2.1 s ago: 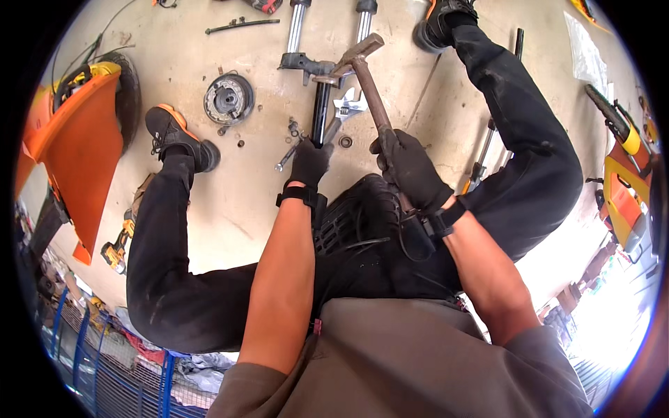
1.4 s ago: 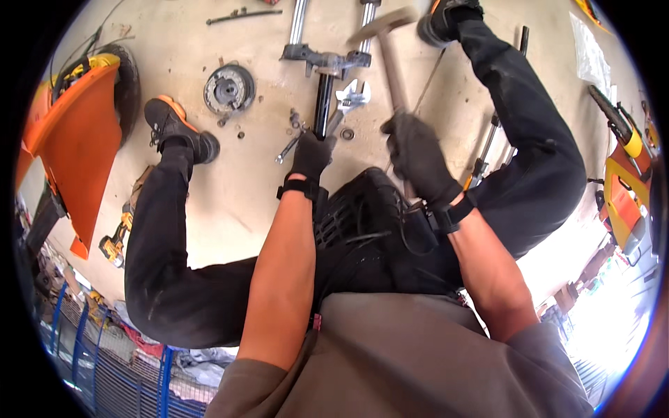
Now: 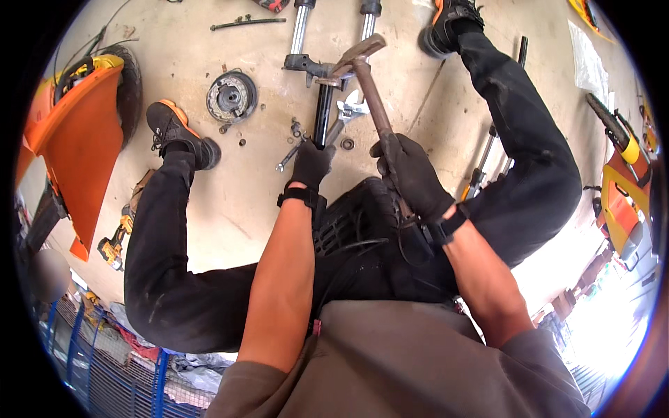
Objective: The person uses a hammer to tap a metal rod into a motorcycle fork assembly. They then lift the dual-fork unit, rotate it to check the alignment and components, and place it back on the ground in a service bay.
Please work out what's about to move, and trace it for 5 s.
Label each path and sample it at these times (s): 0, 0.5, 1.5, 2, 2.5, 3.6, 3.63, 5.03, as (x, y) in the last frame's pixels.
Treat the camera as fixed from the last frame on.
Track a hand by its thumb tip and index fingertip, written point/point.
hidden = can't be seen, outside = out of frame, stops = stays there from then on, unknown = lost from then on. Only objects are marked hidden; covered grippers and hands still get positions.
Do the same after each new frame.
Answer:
rusty metal hammer: (375, 103) (376, 100) (373, 100) (372, 101) (370, 104) (393, 87) (401, 73) (371, 105)

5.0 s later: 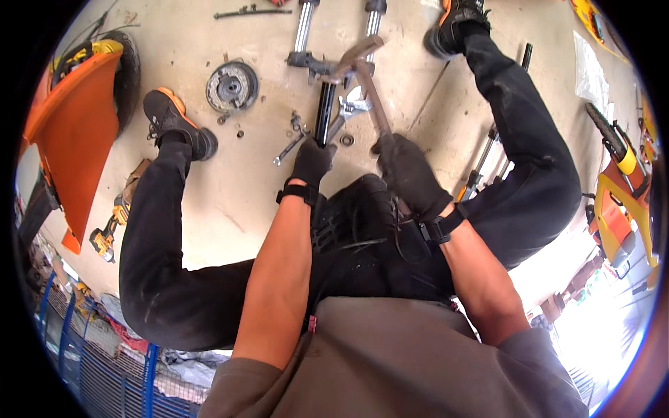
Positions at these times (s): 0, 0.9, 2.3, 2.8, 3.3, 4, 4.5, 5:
rusty metal hammer: (375, 106) (371, 102) (399, 88) (376, 98) (374, 100) (373, 108) (406, 101) (392, 91)
right hand: (394, 128)/(382, 149) (383, 135)/(375, 153) (397, 135)/(388, 153) (392, 130)/(381, 145) (391, 133)/(381, 150) (390, 138)/(381, 160) (403, 125)/(394, 140) (392, 121)/(387, 133)

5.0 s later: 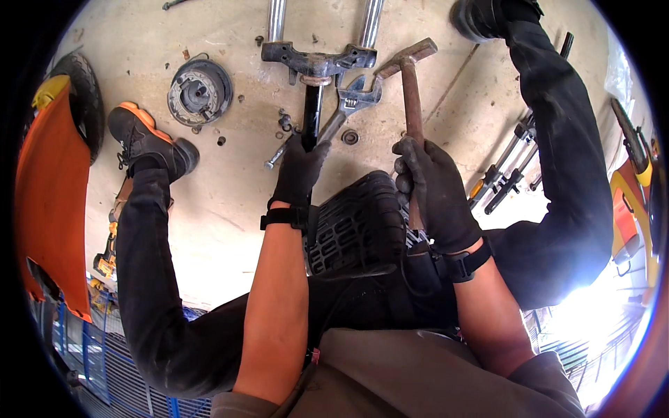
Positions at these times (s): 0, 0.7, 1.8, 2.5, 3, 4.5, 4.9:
rusty metal hammer: (413, 110) (387, 128) (361, 262) stops
motorcycle fork assembly with black steering stem: (318, 64) (324, 63) (316, 62) (341, 41) (386, 38) (212, 220) (223, 189)
left hand: (326, 144)/(316, 146) (332, 121)/(315, 120) (329, 81)/(332, 75) (322, 89)/(285, 61) (304, 196)/(251, 130) (200, 326)/(129, 269) (205, 309)/(125, 276)
right hand: (408, 141)/(401, 156) (409, 145)/(408, 157) (268, 8)/(280, 3) outside (500, 8)/outside (343, 128)/(292, 121) (365, 94)/(316, 94)

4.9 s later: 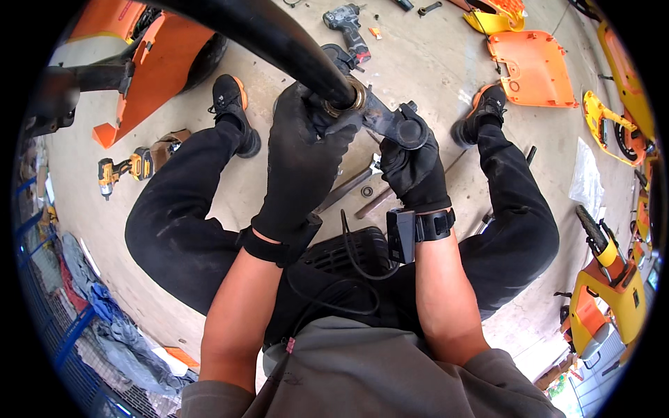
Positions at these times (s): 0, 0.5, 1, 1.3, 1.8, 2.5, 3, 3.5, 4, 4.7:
motorcycle fork assembly with black steering stem: (371, 108) (394, 110) (405, 108) (408, 108) (408, 105) (400, 105) (391, 110) (387, 107) (379, 106) (394, 110)
left hand: (351, 123)/(334, 88) (374, 131)/(356, 86) (392, 118)/(379, 84) (397, 117)/(384, 76) (390, 132)/(373, 77) (389, 122)/(375, 83) (384, 119)/(372, 84) (374, 126)/(364, 83) (372, 126)/(360, 87) (382, 127)/(371, 80)
right hand: (413, 118)/(400, 109) (422, 126)/(416, 116) (440, 116)/(427, 114) (446, 119)/(429, 114) (434, 115)/(430, 118) (426, 119)/(419, 114) (414, 128)/(405, 122) (400, 143)/(405, 128) (415, 131)/(407, 131) (418, 137)/(414, 126)

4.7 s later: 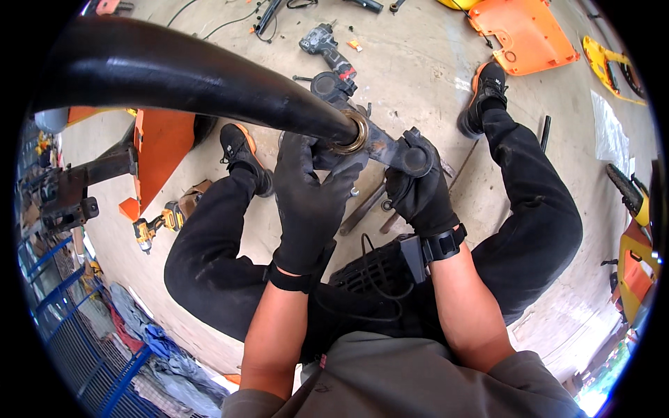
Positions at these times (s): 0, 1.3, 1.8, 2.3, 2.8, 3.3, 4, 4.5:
motorcycle fork assembly with black steering stem: (371, 136) (377, 137) (352, 134) (343, 136) (364, 133) (340, 132) (330, 116) (355, 114)
left hand: (358, 161)/(332, 119) (360, 162)/(335, 128) (330, 152)/(315, 115) (325, 148)/(313, 111) (344, 156)/(325, 121) (326, 152)/(326, 126) (355, 170)/(344, 139) (361, 167)/(331, 104)
right hand: (407, 152)/(402, 142) (412, 136)/(400, 147) (403, 150)/(381, 148) (391, 157)/(378, 174) (408, 147)/(386, 139) (387, 158)/(373, 171) (363, 171)/(341, 198) (390, 116)/(412, 63)

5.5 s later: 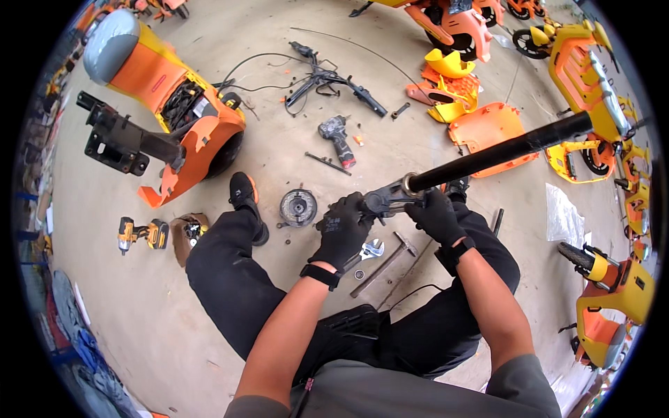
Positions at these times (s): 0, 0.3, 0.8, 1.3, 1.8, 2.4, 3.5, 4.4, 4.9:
motorcycle fork assembly with black steering stem: (392, 195) (400, 189) (404, 176) (415, 162) (445, 158) (446, 159) (373, 181) (367, 177) (367, 181)
left hand: (367, 216)/(362, 201) (361, 219)/(345, 201) (347, 222)/(328, 204) (349, 234)/(333, 225) (347, 223)/(345, 225) (259, 201)/(264, 164) (288, 141)/(280, 102) (301, 172)/(317, 139) (327, 201)/(321, 158)
right hand: (406, 206)/(410, 193) (413, 200)/(417, 195) (413, 195)/(422, 192) (417, 190)/(425, 191) (430, 186)/(427, 182) (425, 174)/(412, 177) (348, 191)/(333, 197) (350, 188)/(337, 202) (353, 192)/(326, 203)

